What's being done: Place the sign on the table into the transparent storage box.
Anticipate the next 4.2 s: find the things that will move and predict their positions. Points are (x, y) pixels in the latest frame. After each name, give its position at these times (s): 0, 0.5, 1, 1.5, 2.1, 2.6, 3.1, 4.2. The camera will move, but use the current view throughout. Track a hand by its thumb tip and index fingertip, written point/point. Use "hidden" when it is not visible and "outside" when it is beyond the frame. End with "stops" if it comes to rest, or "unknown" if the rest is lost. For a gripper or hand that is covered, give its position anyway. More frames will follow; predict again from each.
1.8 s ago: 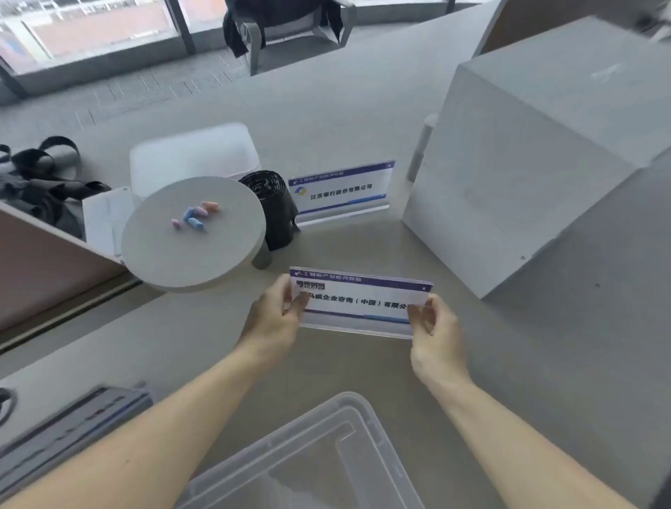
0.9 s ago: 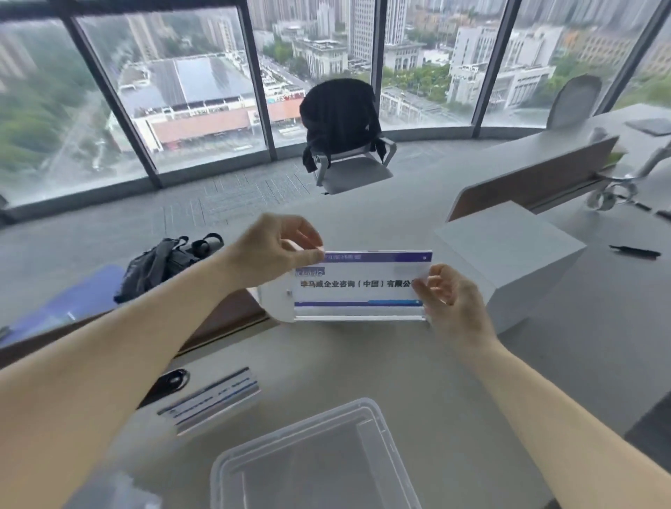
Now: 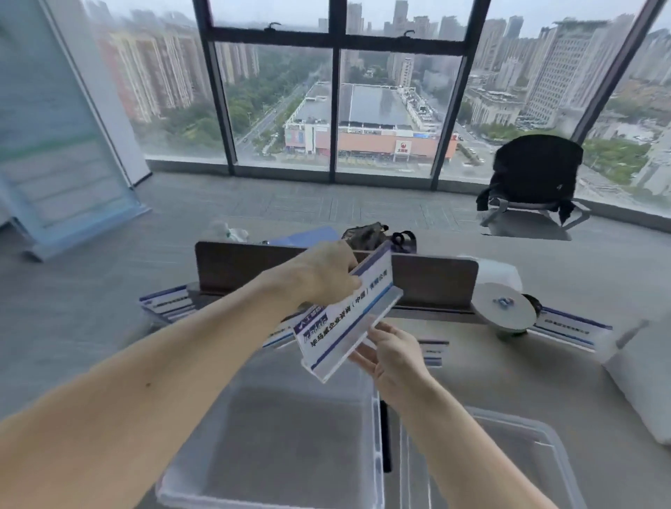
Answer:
acrylic name sign with KPMG logo: (349, 312) (246, 392) (230, 436) (224, 412) hidden hidden hidden hidden
left hand: (359, 279)/(341, 289) (236, 368)/(231, 379) (218, 423)/(224, 421) (213, 417)/(216, 401) (232, 402)/(235, 398) (400, 288)/(398, 286) outside/(647, 212) (587, 303)/(568, 294)
right hand: (367, 332)/(359, 323) (263, 395)/(262, 393) (233, 438)/(230, 442) (232, 439)/(225, 439) (243, 423)/(234, 424) (402, 307)/(402, 300) outside (650, 315)/(652, 314)

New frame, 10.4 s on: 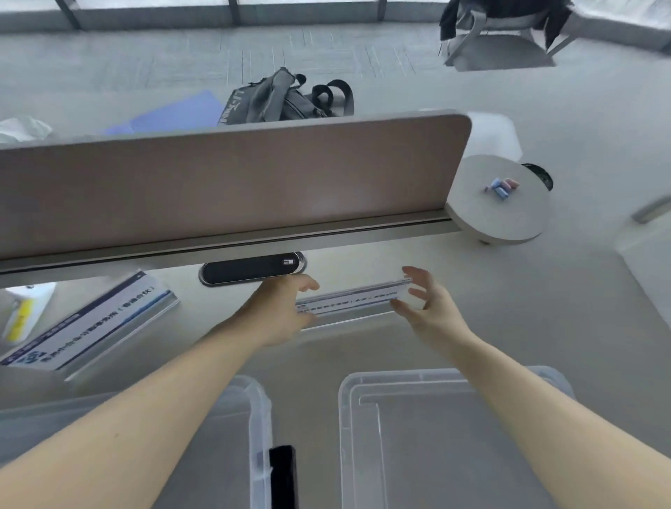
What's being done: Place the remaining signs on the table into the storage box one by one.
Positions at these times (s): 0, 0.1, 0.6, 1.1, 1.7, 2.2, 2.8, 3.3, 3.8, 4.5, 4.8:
acrylic name sign for Beijing capital management firm: (351, 304) (352, 303) (365, 286) (342, 208) outside outside outside outside (107, 507) stops
left hand: (313, 315)/(316, 286) (308, 307)/(317, 301) (310, 277)/(298, 290) (304, 166)/(340, 164) unknown
right hand: (391, 298)/(401, 270) (390, 294)/(390, 278) (413, 277)/(410, 274) (454, 170)/(515, 117) outside outside outside outside outside outside (29, 303)/(84, 278)

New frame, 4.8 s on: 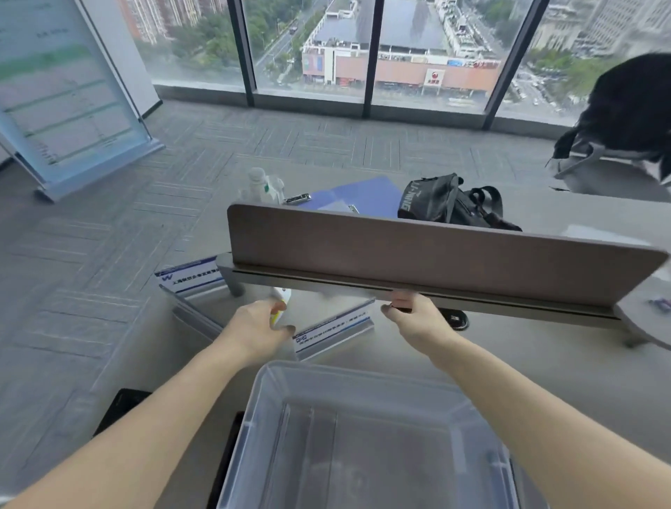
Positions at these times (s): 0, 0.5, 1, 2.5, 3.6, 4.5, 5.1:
acrylic name sign with GC logo: (334, 330) (333, 326) (339, 311) outside (352, 485) (360, 442) (360, 442)
left hand: (292, 326)/(284, 304) (307, 342)/(311, 325) (297, 311)/(305, 316) (379, 496)/outside (362, 472)/(347, 484) (111, 330)/(120, 327) (140, 290)/(143, 281)
right hand: (380, 306)/(387, 298) (361, 319)/(378, 305) (376, 303)/(379, 306) outside/(395, 503) (369, 485)/(361, 498) (271, 333)/(272, 317) (198, 311)/(225, 293)

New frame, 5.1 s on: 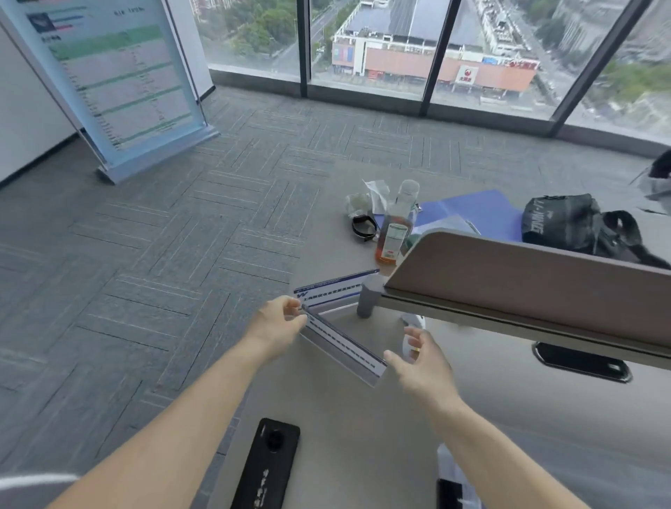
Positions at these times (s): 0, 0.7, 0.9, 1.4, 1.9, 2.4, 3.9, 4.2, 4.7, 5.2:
acrylic name sign with round blue logo: (341, 346) (342, 349) (346, 343) (482, 274) outside outside outside outside outside outside
left hand: (304, 316)/(299, 304) (310, 335)/(306, 333) (317, 327)/(305, 330) (422, 246)/(395, 247) outside outside outside outside outside outside
right hand: (384, 352)/(402, 330) (377, 358)/(377, 358) (384, 350)/(386, 355) (561, 281)/(576, 289) outside outside outside outside outside outside

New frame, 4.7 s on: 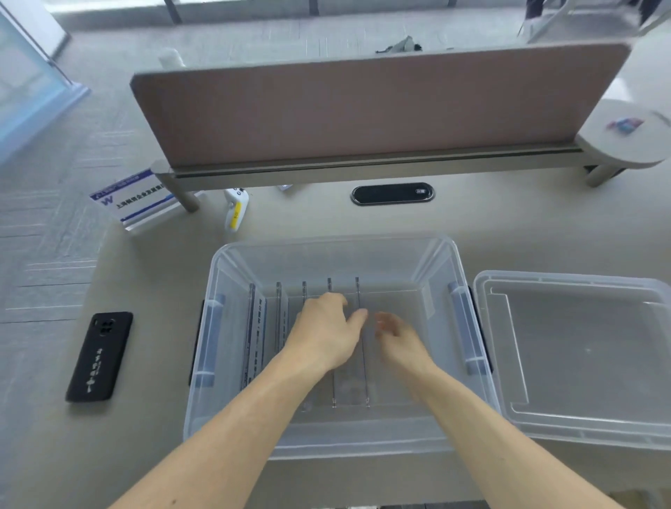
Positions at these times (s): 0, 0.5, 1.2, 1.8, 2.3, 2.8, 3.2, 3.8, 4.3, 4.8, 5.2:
acrylic name sign with W logo: (138, 199) (138, 199) (138, 199) (137, 189) (101, 219) (71, 208) (91, 121) (282, 119) (371, 163) (423, 284) (412, 337)
left hand: (363, 305)/(344, 307) (125, 33)/(134, 42) outside (100, 200)/(91, 186) (55, 219)/(66, 222) outside/(8, 209) outside (245, 61)/(248, 69) (347, 103)/(347, 126) (415, 244)/(426, 266) (408, 314)/(403, 336)
right hand: (382, 333)/(376, 315) (298, 5)/outside outside (104, 181)/(119, 168) (132, 207)/(149, 192) (71, 177)/(99, 188) (85, 85)/(143, 118) (371, 75)/(434, 124) (431, 148)/(479, 137) (435, 283)/(442, 253) (422, 324)/(436, 298)

